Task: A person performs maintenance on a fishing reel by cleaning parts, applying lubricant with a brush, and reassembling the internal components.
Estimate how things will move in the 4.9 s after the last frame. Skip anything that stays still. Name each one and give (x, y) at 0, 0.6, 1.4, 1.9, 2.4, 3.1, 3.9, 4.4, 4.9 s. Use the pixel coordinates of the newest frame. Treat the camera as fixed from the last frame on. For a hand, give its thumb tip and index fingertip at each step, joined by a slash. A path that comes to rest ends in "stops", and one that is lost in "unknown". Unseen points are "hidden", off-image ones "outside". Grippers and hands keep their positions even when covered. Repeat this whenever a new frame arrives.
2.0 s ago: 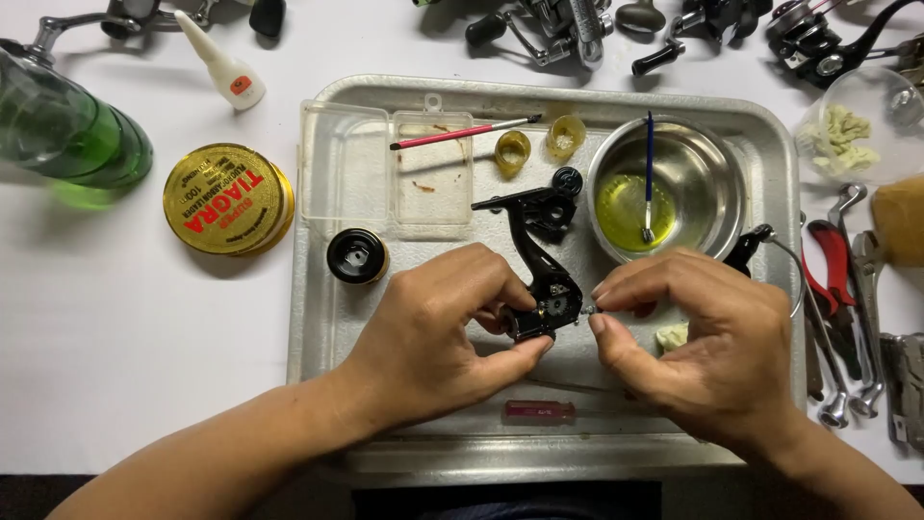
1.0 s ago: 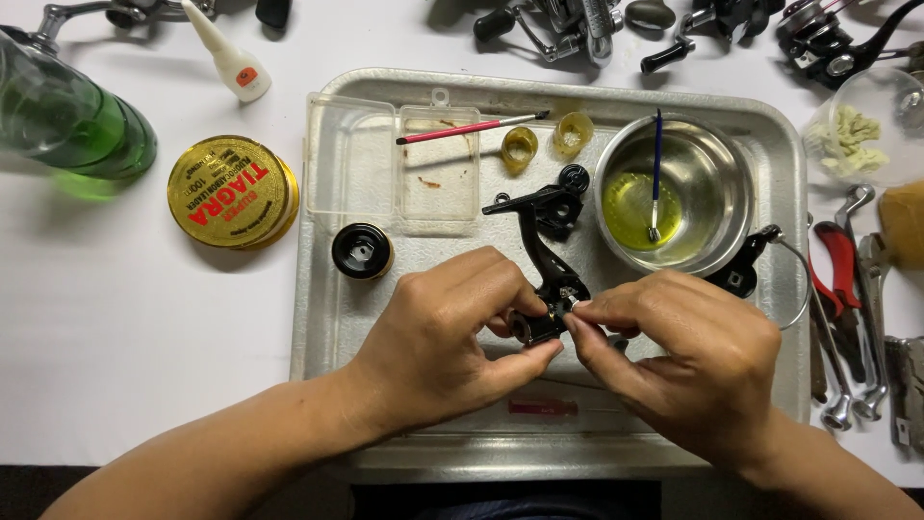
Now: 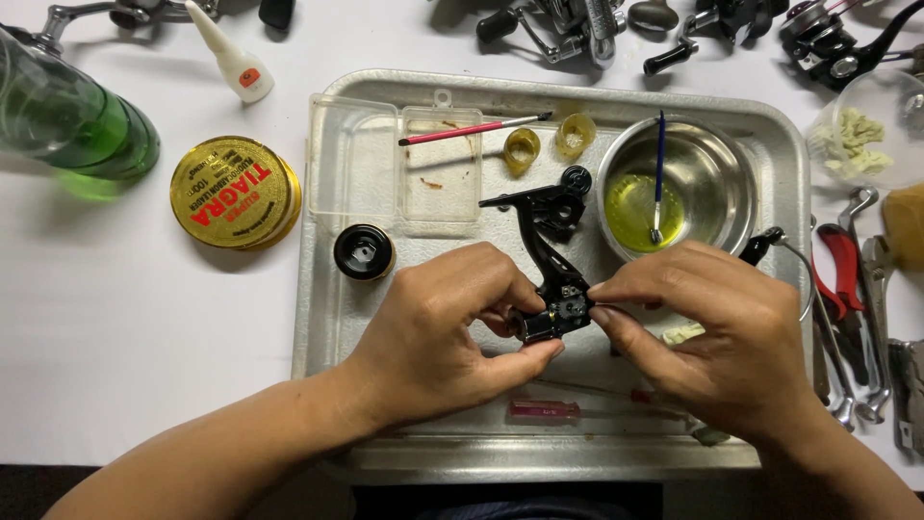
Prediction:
black fishing reel body: (554, 285) (551, 287) (564, 285) (574, 284) (586, 270) (553, 225) (386, 79) (443, 140) (459, 154)
pink-handled brush: (475, 129) (475, 129) (475, 129) (475, 129) (475, 129) (475, 129) (467, 124) (492, 104) (689, 0)
small silver metal slider piece: (573, 308) (564, 313) (576, 315) (584, 319) (599, 311) (558, 266) (403, 127) (439, 185) hidden
left hand: (557, 337)/(530, 316) (554, 338)/(533, 322) (557, 344)/(534, 317) (557, 346)/(540, 313) (560, 349)/(546, 283) (525, 289)/(489, 255) (363, 141)/(327, 114) (390, 166)/(397, 140) (422, 182)/(411, 146)
right hand: (594, 300)/(601, 297) (583, 312)/(582, 309) (607, 310)/(611, 295) (612, 320)/(609, 276) (622, 307)/(635, 290) (626, 281)/(635, 254) (475, 131)/(496, 122) (500, 104)/(515, 96) (677, 19)/outside

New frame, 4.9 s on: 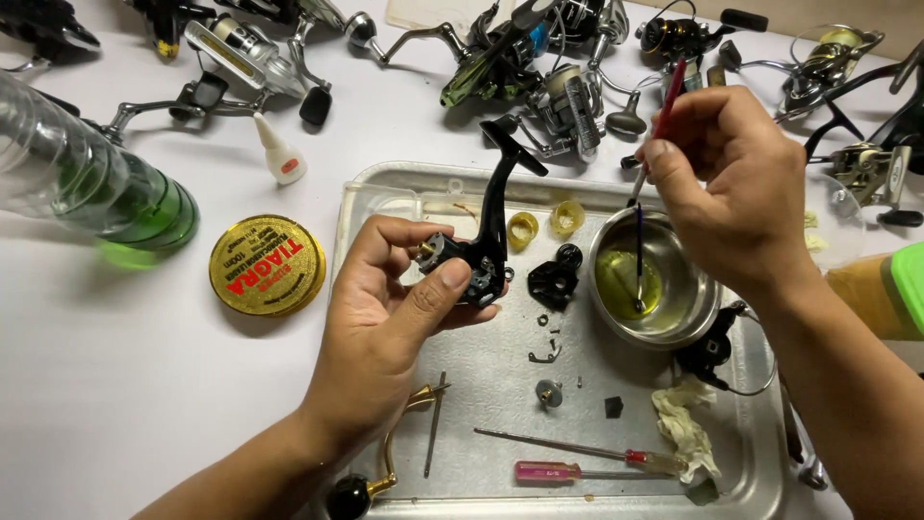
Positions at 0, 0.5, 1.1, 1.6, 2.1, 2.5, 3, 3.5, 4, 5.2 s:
black fishing reel body: (487, 248) (509, 262) (548, 301) (563, 324) (553, 324) (550, 329) (548, 330) (547, 326) (546, 326) (513, 276)
pink-handled brush: (658, 133) (606, 195) (706, 343) (661, 346) (678, 348) (665, 358) (630, 381) (657, 366) (637, 380) (636, 223)
left hand: (458, 271)/(446, 239) (489, 293)/(476, 262) (526, 328)/(516, 303) (539, 343)/(534, 320) (532, 332)/(527, 311) (530, 327)/(523, 312) (530, 326)/(518, 316) (529, 323)/(520, 311) (528, 325)/(520, 312) (493, 293)/(483, 270)
right hand: (650, 144)/(661, 129) (588, 209)/(599, 200) (673, 352)/(731, 327) (629, 359)/(676, 337) (647, 359)/(697, 338) (630, 369)/(671, 346) (596, 385)/(635, 370) (618, 368)/(667, 354) (608, 373)/(648, 369) (629, 218)/(637, 215)

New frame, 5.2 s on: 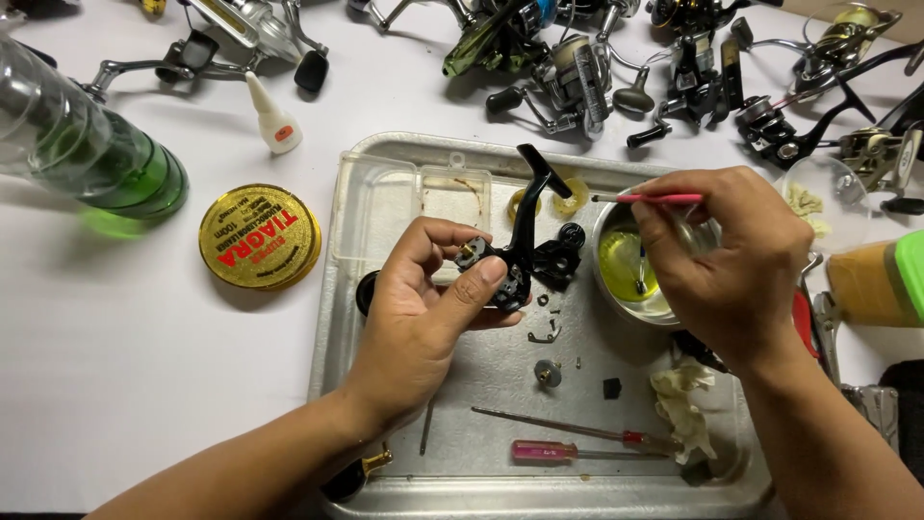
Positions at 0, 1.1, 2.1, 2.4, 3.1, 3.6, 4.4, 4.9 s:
black fishing reel body: (517, 253) (524, 264) (550, 298) (548, 297) (549, 299) (555, 305) (556, 311) (559, 313)
pink-handled brush: (647, 199) (706, 199) (665, 371) (637, 387) (665, 377) (666, 357) stops
left hand: (496, 269)/(486, 247) (503, 276)/(495, 254) (528, 299)/(519, 282) (525, 297)/(517, 280) (526, 296)/(518, 280) (533, 306)/(526, 288) (537, 312)/(528, 293) (539, 314)/(528, 295)
right hand: (638, 196)/(647, 193) (694, 195)/(712, 191) (642, 362)/(665, 358) (610, 383)/(630, 377) (636, 363)/(661, 363) (641, 351)/(659, 344) (647, 361)/(662, 345) (649, 365)/(661, 352)

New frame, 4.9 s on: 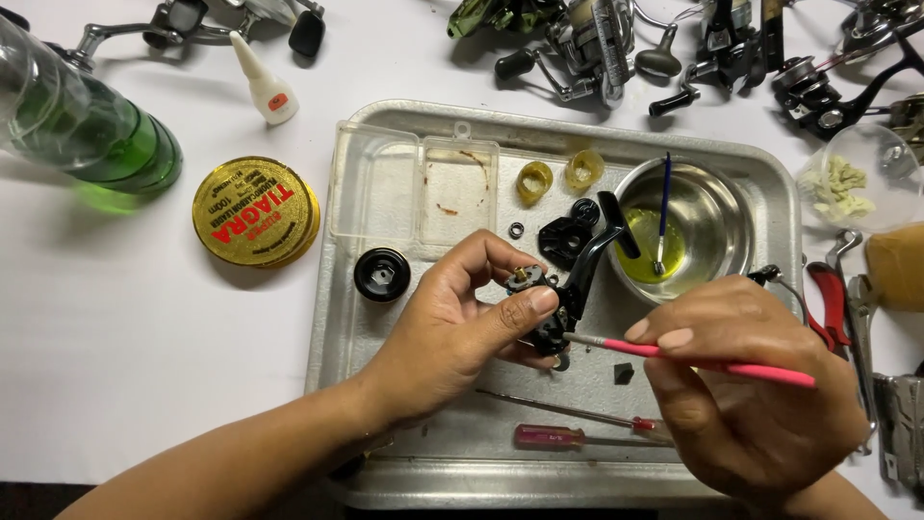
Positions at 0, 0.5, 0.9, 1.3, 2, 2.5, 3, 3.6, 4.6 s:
pink-handled brush: (684, 357) (682, 334) (670, 366) (702, 369) (662, 381) (685, 365) (691, 362) (692, 356) (701, 353)
left hand: (546, 300)/(534, 279) (544, 296)/(534, 279) (544, 293)/(536, 279) (543, 291)/(534, 281) (536, 285)/(527, 277) (537, 279)/(523, 280) (542, 293)/(535, 285) stops
right hand: (665, 359)/(679, 345) (659, 333)/(678, 320) (657, 362)/(667, 350) (680, 356)/(699, 360) (652, 409)/(655, 370) (657, 353)/(686, 359) (665, 349)/(691, 350) (671, 358)/(692, 350) (678, 350)/(696, 341)

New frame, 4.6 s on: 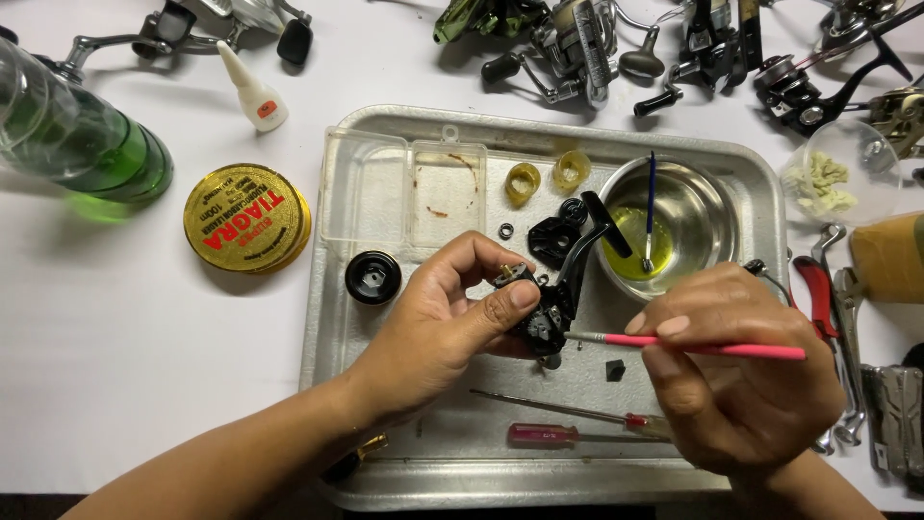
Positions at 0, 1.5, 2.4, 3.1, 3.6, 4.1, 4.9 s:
black fishing reel body: (556, 298) (555, 295) (545, 282) (547, 311) (556, 357) (551, 342) (541, 307)
pink-handled brush: (680, 344) (667, 329) (841, 287) (769, 115) (477, 158) (477, 164) (507, 226)
left hand: (529, 290)/(521, 280) (526, 287)/(518, 280) (518, 277)/(510, 267) (529, 297)/(520, 286) (552, 342)/(533, 326) (547, 324)/(531, 310) (526, 283)/(523, 274)
right hand: (659, 341)/(675, 332) (645, 328)/(663, 316) (847, 288)/(915, 219) (749, 139)/(868, 70) (479, 164)/(470, 155) (482, 171)/(476, 155) (571, 180)/(588, 151)

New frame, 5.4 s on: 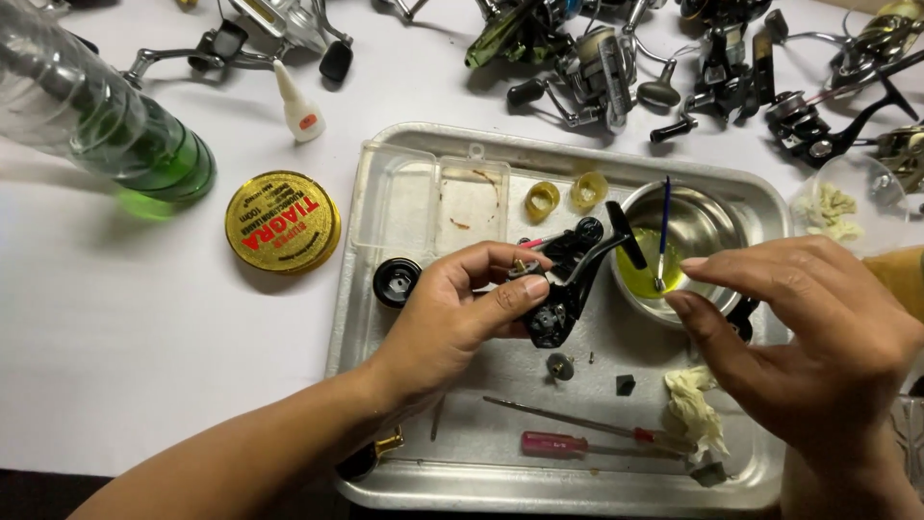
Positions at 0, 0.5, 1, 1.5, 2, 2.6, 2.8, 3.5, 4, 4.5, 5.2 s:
black fishing reel body: (560, 293) (561, 281) (557, 281) (563, 302) (574, 301) (571, 303) (572, 300) (587, 326) (594, 334) (593, 340) (595, 345)
grey round drive gear with shaft: (560, 367) (560, 367) (560, 367) (560, 367) (558, 372) (554, 379) (554, 372) (588, 355) hidden hidden hidden
left hand: (541, 287)/(549, 268) (533, 282)/(538, 258) (524, 278)/(532, 255) (535, 297)/(543, 273) (551, 319)/(553, 286) (538, 288)/(549, 271) (541, 290)/(548, 272) (566, 333)/(563, 309) (573, 353)/(574, 320) (572, 355)/(573, 325) (573, 358)/(571, 330)
right hand: (670, 280)/(697, 271) (666, 291)/(673, 295) (626, 341)/(630, 340) (568, 384)/(550, 361) (570, 378)/(570, 377) (566, 383)/(558, 376) (564, 371)/(562, 370) (596, 365)/(600, 360) (585, 363)/(590, 360) (589, 379)/(582, 373) (593, 386)/(583, 381)

